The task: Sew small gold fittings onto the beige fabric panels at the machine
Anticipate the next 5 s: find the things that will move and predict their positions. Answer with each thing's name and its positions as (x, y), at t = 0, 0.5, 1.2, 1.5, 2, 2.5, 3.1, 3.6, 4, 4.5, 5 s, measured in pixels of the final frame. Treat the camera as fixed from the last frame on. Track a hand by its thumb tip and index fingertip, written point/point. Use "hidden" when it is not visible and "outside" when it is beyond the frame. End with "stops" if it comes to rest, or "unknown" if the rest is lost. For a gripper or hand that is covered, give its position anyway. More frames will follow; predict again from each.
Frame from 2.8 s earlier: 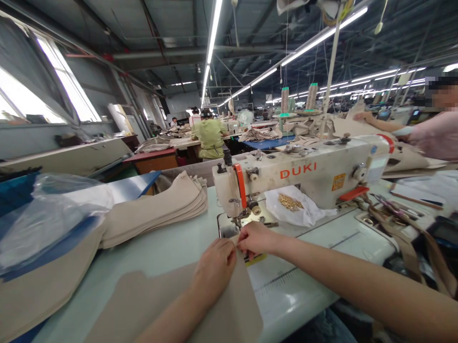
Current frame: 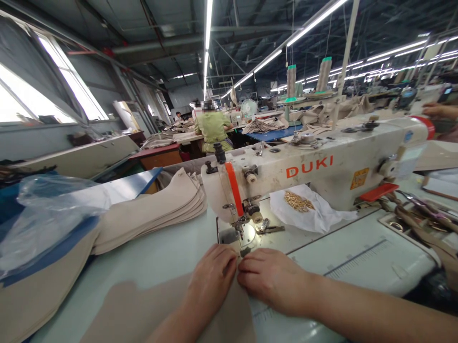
beige fabric panel: (166, 309) (155, 324) (177, 282) (179, 274) (180, 273) (177, 286) (175, 275) (178, 275) (171, 279) outside hidden
left hand: (235, 257)/(239, 265) (234, 264)/(241, 265) (239, 242)/(245, 243) (238, 239)/(244, 240) (237, 239)/(243, 239) (235, 245)/(243, 238) (234, 245)/(241, 236) (234, 244)/(242, 236) (232, 247)/(239, 238) (220, 335)/(218, 284) unknown
right hand: (243, 291)/(244, 286) (242, 282)/(242, 277) (247, 257)/(244, 254) (248, 254)/(243, 251) (247, 252)/(243, 250) (248, 263)/(246, 263) (247, 258)/(243, 261) (248, 257)/(244, 260) (244, 261)/(243, 263) (240, 291)/(236, 289) (243, 277)/(227, 275)

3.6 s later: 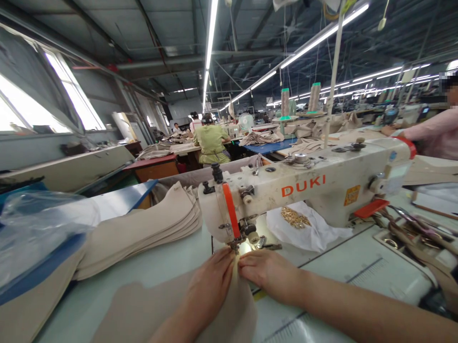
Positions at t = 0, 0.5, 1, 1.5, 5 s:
beige fabric panel: (170, 305) (166, 309) outside hidden (135, 231)
left hand: (230, 265)/(239, 256) (228, 268)/(236, 258) outside/(213, 314) unknown
right hand: (245, 280)/(240, 284) (241, 284)/(240, 287) (236, 321)/(232, 318) (240, 304)/(223, 302) (237, 327)/(226, 313)

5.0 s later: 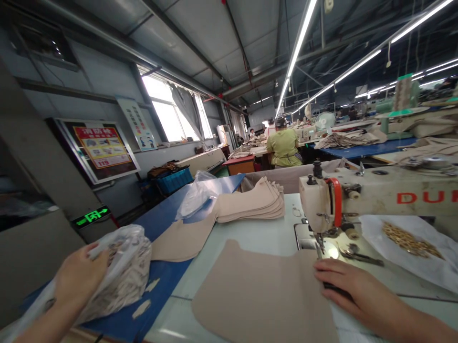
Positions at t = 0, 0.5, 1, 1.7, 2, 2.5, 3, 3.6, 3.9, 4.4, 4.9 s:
small beige fabric tab: hidden hidden hidden (321, 260) (321, 255) (306, 245) (306, 242) (305, 241) (306, 241) (306, 242) (310, 248)
small gold ring fitting: hidden hidden hidden hidden hidden hidden hidden (382, 230) (380, 233) (376, 238) (371, 245)
left hand: (117, 246)/(113, 249) (109, 256)/(112, 267) (125, 226)/(124, 226) (320, 263)/(333, 264) (319, 259)/(329, 263) (312, 250)/(309, 263) (310, 247)/(307, 257) (310, 244)/(307, 253) (310, 245)/(306, 252) (309, 246)/(307, 255) (313, 252)/(312, 262)
right hand: (325, 292)/(312, 279) (324, 290)/(312, 280) (324, 289)/(311, 279) (328, 265)/(320, 269) (326, 260)/(333, 272) (379, 229)/(377, 237) (378, 224)/(377, 227) (394, 235)/(396, 237) (392, 234)/(389, 239) (383, 225)/(375, 227) (369, 245)/(366, 243)

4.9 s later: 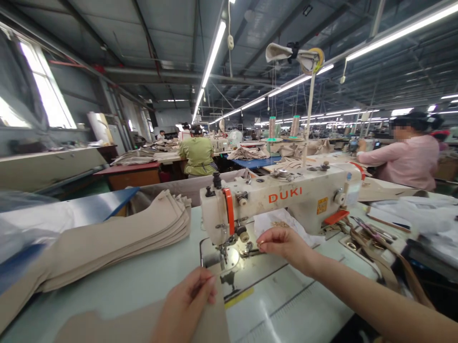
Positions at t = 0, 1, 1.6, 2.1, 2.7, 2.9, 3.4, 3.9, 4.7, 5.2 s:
small beige fabric tab: (213, 275) (221, 280) (218, 293) (216, 288) (216, 296) (216, 297) (217, 293) (220, 290) (217, 285) (218, 285)
small gold ring fitting: (260, 248) (221, 275) (220, 290) (219, 284) (218, 292) (218, 292) (218, 289) (220, 286) (217, 281) (217, 282)
left hand: (216, 278)/(214, 293) (218, 286)/(220, 300) (222, 290)/(218, 292) (216, 294)/(216, 283) (219, 304)/(214, 301) (215, 304)/(211, 301) (218, 295)/(207, 293) (221, 295)/(211, 289) (216, 286)/(221, 290) (217, 288)/(221, 292)
right hand: (258, 249)/(257, 247) (225, 279)/(222, 277) (218, 295)/(224, 297) (219, 285)/(222, 288) (215, 301)/(221, 300) (217, 298)/(223, 301) (220, 288)/(227, 297) (221, 288)/(226, 296) (221, 285)/(225, 288) (224, 283)/(223, 290)

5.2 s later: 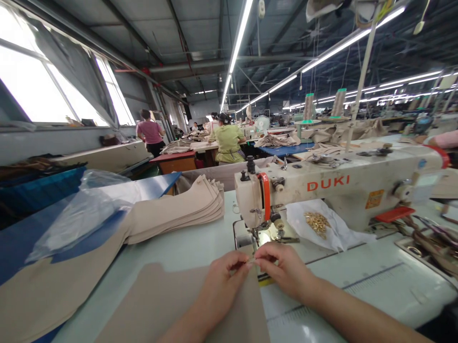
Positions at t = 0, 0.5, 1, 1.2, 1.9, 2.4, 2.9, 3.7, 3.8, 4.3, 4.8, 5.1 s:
beige fabric panel: (180, 303) (175, 306) (177, 310) (178, 309) (184, 307) (188, 304) stops
small beige fabric tab: (252, 262) (259, 253) (252, 258) (252, 255) (255, 250) hidden hidden hidden hidden hidden hidden hidden
left hand: (251, 264)/(255, 269) (238, 281)/(241, 255) (241, 284)/(239, 256) (245, 272)/(250, 262) (249, 259)/(254, 267) (251, 259)/(254, 267) (250, 260)/(254, 266) (251, 259)/(255, 267) (251, 259)/(255, 267) (253, 257)/(257, 265) stops
right hand: (257, 261)/(256, 267) (263, 254)/(264, 257) (255, 262)/(257, 263) (255, 260)/(259, 262) (262, 256)/(262, 263) (270, 285)/(266, 282) (261, 280)/(260, 274) (261, 283)/(260, 283) (260, 283)/(261, 284) (260, 283)/(262, 284) (260, 279)/(260, 276) (260, 277)/(260, 276)

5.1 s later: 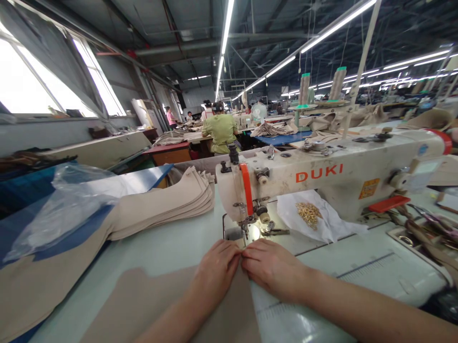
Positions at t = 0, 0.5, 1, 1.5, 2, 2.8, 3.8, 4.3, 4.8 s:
beige fabric panel: (173, 297) (180, 285) (187, 271) (187, 270) (186, 273) (187, 266) (184, 270) (155, 322) (51, 184)
left hand: (238, 253)/(244, 259) (240, 246)/(247, 248) (241, 236)/(249, 239) (241, 235)/(247, 238) (240, 244)/(248, 237) (237, 244)/(247, 237) (237, 244)/(244, 238) (222, 336)/(224, 287) (38, 210)/(61, 193)
right hand: (246, 272)/(246, 271) (249, 263)/(251, 261) (253, 252)/(250, 250) (252, 250)/(250, 249) (252, 260)/(249, 258) (251, 256)/(249, 254) (249, 258)/(247, 257) (242, 282)/(239, 281) (242, 275)/(230, 265)

